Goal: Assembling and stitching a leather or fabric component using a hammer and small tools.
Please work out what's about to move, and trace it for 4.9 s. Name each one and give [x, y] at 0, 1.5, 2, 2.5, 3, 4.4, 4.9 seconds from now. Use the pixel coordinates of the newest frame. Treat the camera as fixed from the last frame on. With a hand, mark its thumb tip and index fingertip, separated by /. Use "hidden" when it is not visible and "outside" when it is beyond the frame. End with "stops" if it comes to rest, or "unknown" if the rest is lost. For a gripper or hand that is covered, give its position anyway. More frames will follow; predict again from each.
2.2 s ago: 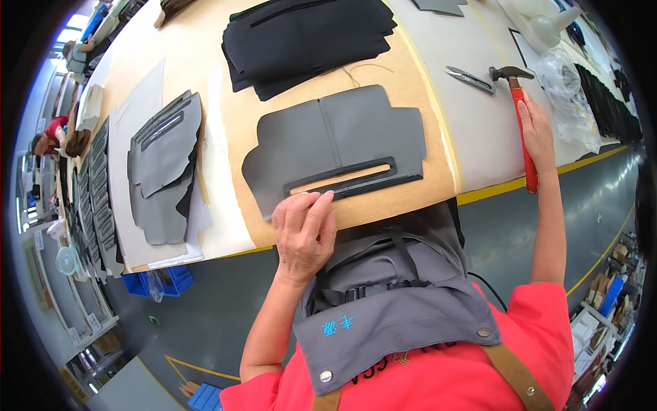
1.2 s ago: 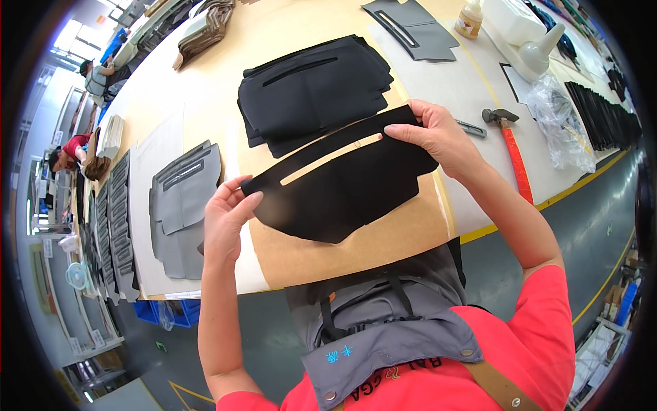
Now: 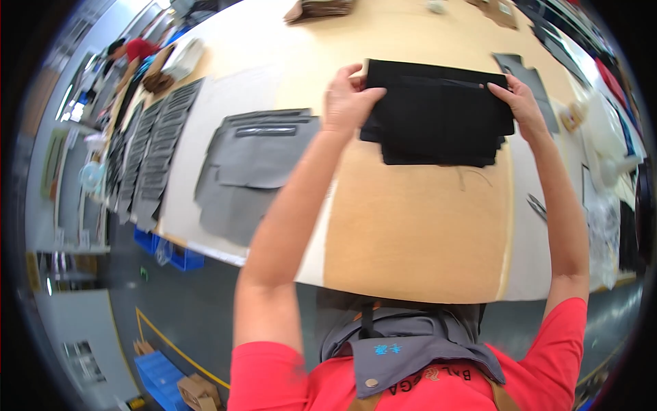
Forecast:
slotted gray and black leather panel: [262, 151] [420, 256] [423, 262] [423, 267] [424, 267] [418, 266] [415, 265]
left hand: [382, 91]/[365, 70] [407, 278]/[412, 252] [407, 260]/[413, 234] [394, 245]/[395, 218] [393, 249]/[388, 220] [394, 237]/[395, 211] [408, 241]/[409, 214]
right hand: [490, 87]/[490, 79] [484, 244]/[485, 227] [442, 227]/[442, 221] [414, 219]/[413, 213] [411, 232]/[401, 215] [425, 229]/[410, 215] [438, 233]/[427, 218]

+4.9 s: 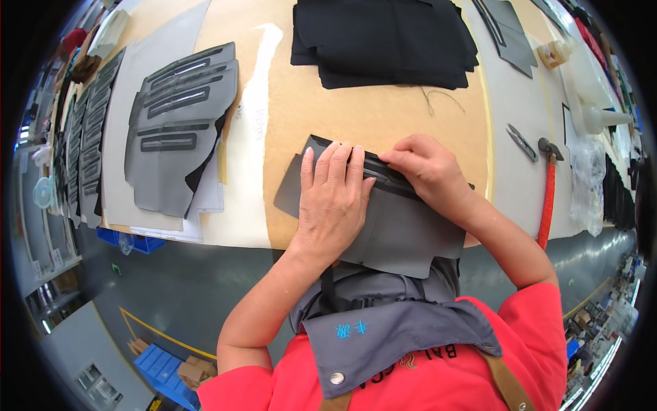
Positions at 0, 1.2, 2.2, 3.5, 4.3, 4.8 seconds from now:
slotted gray and black leather panel: [378, 208] [376, 198] [375, 194] [372, 210] [371, 218] [370, 217]
left hand: [365, 181]/[362, 149] [409, 183]/[395, 151] [423, 194]/[412, 161] [421, 209]/[422, 173] [404, 212]/[410, 184] [399, 213]/[410, 186]
right hand: [402, 170]/[386, 152] [426, 165]/[413, 151] [441, 173]/[428, 161] [450, 192]/[443, 179] [453, 197]/[443, 184] [433, 189]/[436, 180]

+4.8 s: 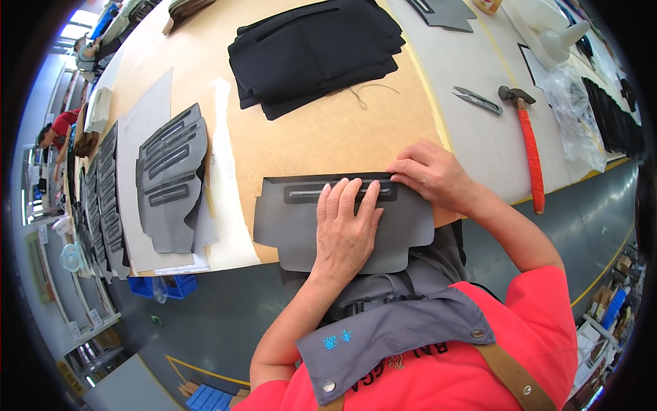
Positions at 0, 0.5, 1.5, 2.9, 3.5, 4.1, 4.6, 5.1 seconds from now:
slotted gray and black leather panel: [344, 221] [347, 214] [345, 220] [346, 218] [356, 211] [348, 214] [347, 202] [354, 198]
left hand: [373, 211]/[373, 183] [388, 208]/[380, 177] [377, 213]/[376, 180] [383, 200]/[378, 166] [404, 191]/[394, 161] [325, 180]/[315, 161] [316, 174]/[308, 168] [317, 188]/[317, 183]
right hand: [399, 179]/[397, 170] [404, 166]/[407, 161] [391, 172]/[394, 164] [414, 171]/[398, 163] [431, 170]/[417, 162] [402, 142]/[382, 137] [518, 135]/[520, 117] [500, 139]/[510, 113]

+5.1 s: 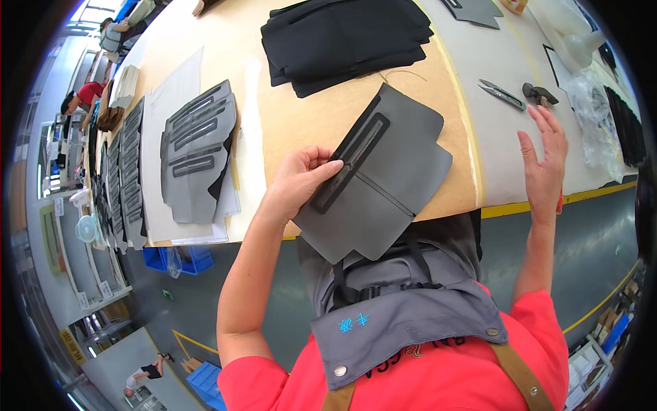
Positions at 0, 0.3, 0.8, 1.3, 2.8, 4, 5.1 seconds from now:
slotted gray and black leather panel: [377, 177] [383, 169] [388, 168] [381, 168] [382, 172] [382, 176] [376, 187]
metal thread snips: [503, 95] [503, 95] [503, 90] [401, 120] [381, 177] [390, 157] [505, 122]
left hand: [342, 163]/[342, 159] [346, 162]/[348, 157] [358, 159]/[360, 157] [358, 156]/[362, 156] [342, 173]/[348, 174] [343, 171]/[350, 171] [359, 165]/[358, 164]
right hand: [522, 132]/[533, 107] [429, 168]/[424, 143] [517, 104]/[515, 90] [396, 129]/[384, 132] [387, 189]/[384, 160] [392, 168]/[398, 151] [432, 140]/[429, 140]

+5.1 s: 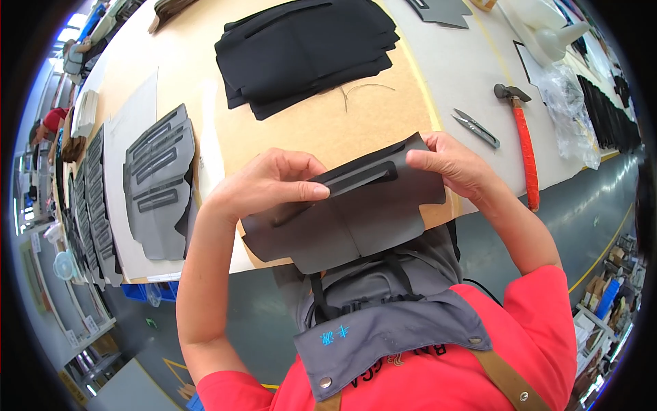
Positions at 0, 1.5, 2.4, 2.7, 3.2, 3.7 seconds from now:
slotted gray and black leather panel: [347, 211] [359, 262] [346, 213] stops
left hand: [327, 193]/[325, 190] [237, 308]/[282, 234] [277, 214]/[273, 201] [284, 208]/[279, 202] [284, 206]/[281, 209] [283, 204]/[273, 200]
right hand: [402, 155]/[397, 152] [458, 211]/[442, 183] [388, 167]/[396, 166] [397, 161]/[404, 163] [397, 161]/[403, 163] [398, 160]/[404, 154]

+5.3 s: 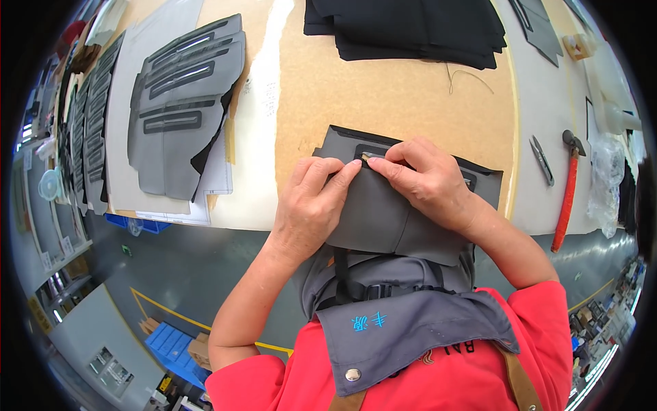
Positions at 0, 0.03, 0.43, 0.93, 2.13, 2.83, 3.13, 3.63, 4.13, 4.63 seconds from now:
slotted gray and black leather panel: [406, 200] [406, 201] [405, 197] [404, 197] [393, 194] stops
left hand: [341, 183]/[358, 163] [341, 183]/[359, 163] [340, 175]/[364, 154] [328, 195]/[355, 161] [327, 178]/[353, 150] [349, 194]/[375, 163] [358, 197]/[380, 164] [365, 202]/[390, 170] [370, 206]/[394, 174] [374, 210]/[395, 176]
right hand: [392, 178]/[377, 161] [394, 179]/[377, 161] [394, 180]/[377, 159] [395, 185]/[374, 163] [391, 176]/[374, 157] [407, 178]/[388, 158] [411, 178]/[398, 158] [416, 181]/[409, 168] [426, 194]/[412, 172] [428, 198]/[414, 174]

